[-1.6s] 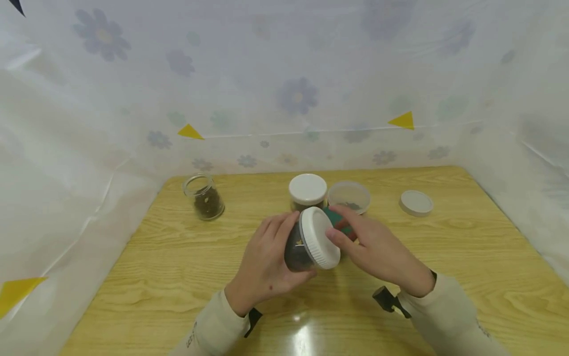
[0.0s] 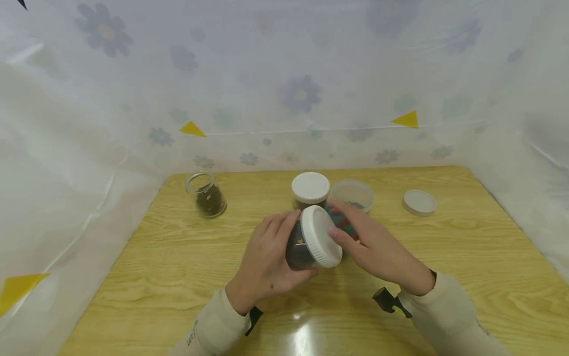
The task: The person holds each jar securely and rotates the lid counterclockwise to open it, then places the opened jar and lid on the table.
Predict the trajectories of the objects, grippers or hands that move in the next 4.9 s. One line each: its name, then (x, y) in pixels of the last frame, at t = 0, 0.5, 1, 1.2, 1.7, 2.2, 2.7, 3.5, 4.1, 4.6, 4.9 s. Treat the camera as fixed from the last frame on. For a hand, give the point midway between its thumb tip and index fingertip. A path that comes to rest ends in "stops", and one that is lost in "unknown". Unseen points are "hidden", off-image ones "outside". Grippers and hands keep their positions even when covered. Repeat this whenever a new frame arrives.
clear plastic jar of dark tea: (301, 244) (298, 245) (297, 244) (296, 245) (296, 245) (299, 245) (301, 245) (285, 242) (222, 233) (201, 228) (199, 228)
white ribbed lid: (322, 236) (316, 237) (315, 237) (315, 236) (315, 236) (317, 237) (319, 235) (326, 229) (339, 228) (359, 223) (366, 223)
left hand: (312, 242) (309, 242) (309, 241) (308, 241) (310, 241) (312, 241) (313, 242) (285, 243) (223, 232) (199, 227) (196, 227)
right hand: (329, 217) (320, 227) (321, 234) (319, 235) (326, 219) (320, 222) (322, 231) (330, 226) (344, 226) (363, 222) (371, 220)

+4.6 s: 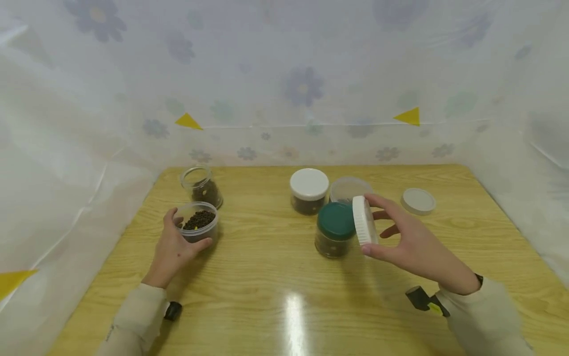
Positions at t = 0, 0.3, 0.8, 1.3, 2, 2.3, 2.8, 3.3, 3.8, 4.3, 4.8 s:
white ribbed lid: (365, 223) (373, 223) (394, 223) (425, 235) (428, 229) (429, 229) (434, 231) stops
left hand: (195, 223) (191, 223) (189, 219) (211, 213) (246, 229) (252, 232) (275, 230) (319, 228) (340, 221) (343, 226) (340, 230)
right hand: (364, 221) (373, 219) (393, 219) (421, 229) (423, 229) (423, 227) (408, 211) (380, 215) (372, 219) stops

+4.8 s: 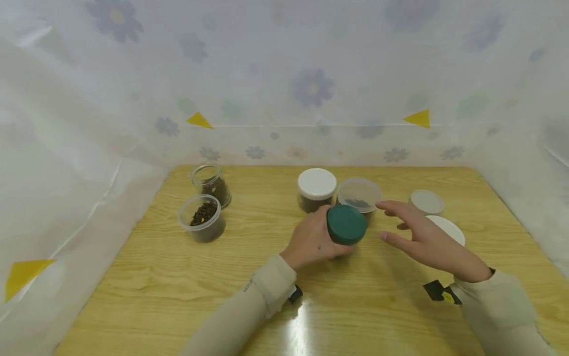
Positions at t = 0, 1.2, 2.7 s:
glass jar of dark tea: (343, 242) (319, 242) (309, 243)
dark green lid: (346, 223) (333, 230) (332, 232)
left hand: (347, 230) (333, 231) (317, 245)
right hand: (381, 219) (328, 226) (326, 229)

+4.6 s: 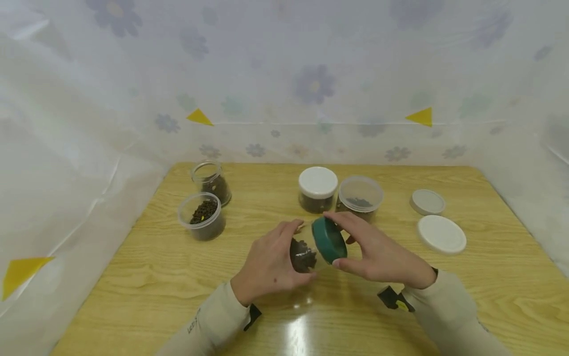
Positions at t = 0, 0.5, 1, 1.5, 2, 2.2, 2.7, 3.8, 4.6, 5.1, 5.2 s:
right hand: (330, 236) (329, 234) (337, 218) (329, 229) (330, 235) (330, 233) (336, 223) (335, 237) (341, 230) (336, 240) (336, 241)

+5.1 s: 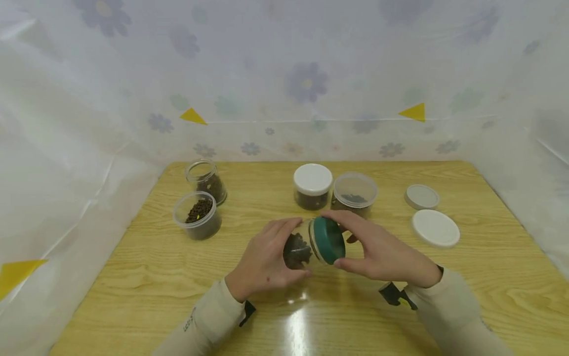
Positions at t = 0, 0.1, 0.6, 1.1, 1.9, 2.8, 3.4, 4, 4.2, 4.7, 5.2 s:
right hand: (329, 237) (329, 237) (330, 236) (339, 221) (327, 235) (338, 225) (330, 234) (333, 224) (339, 220) (332, 230) (328, 239)

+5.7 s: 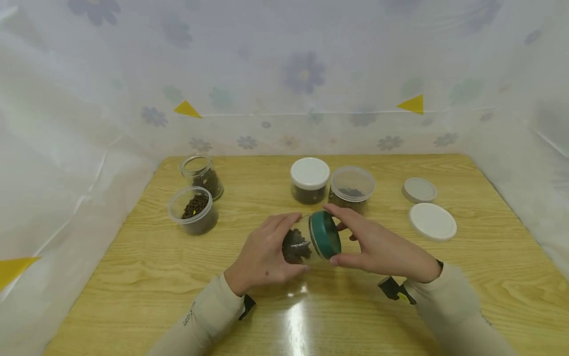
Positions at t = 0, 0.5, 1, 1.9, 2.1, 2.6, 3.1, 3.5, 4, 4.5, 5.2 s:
glass jar of dark tea: (300, 242) (300, 242) (301, 245) (300, 244) (300, 243) (300, 245) (296, 245) (285, 242) (219, 254) (178, 261) (180, 253)
dark green lid: (326, 235) (325, 234) (326, 238) (327, 235) (326, 235) (325, 236) (323, 237) (327, 238) (349, 246) (375, 253) (394, 259)
left hand: (308, 242) (308, 242) (307, 243) (307, 242) (307, 242) (308, 244) (304, 243) (285, 238) (224, 252) (184, 262) (183, 252)
right hand: (328, 231) (333, 218) (328, 224) (327, 229) (333, 217) (326, 226) (322, 234) (326, 233) (347, 240) (373, 247) (391, 254)

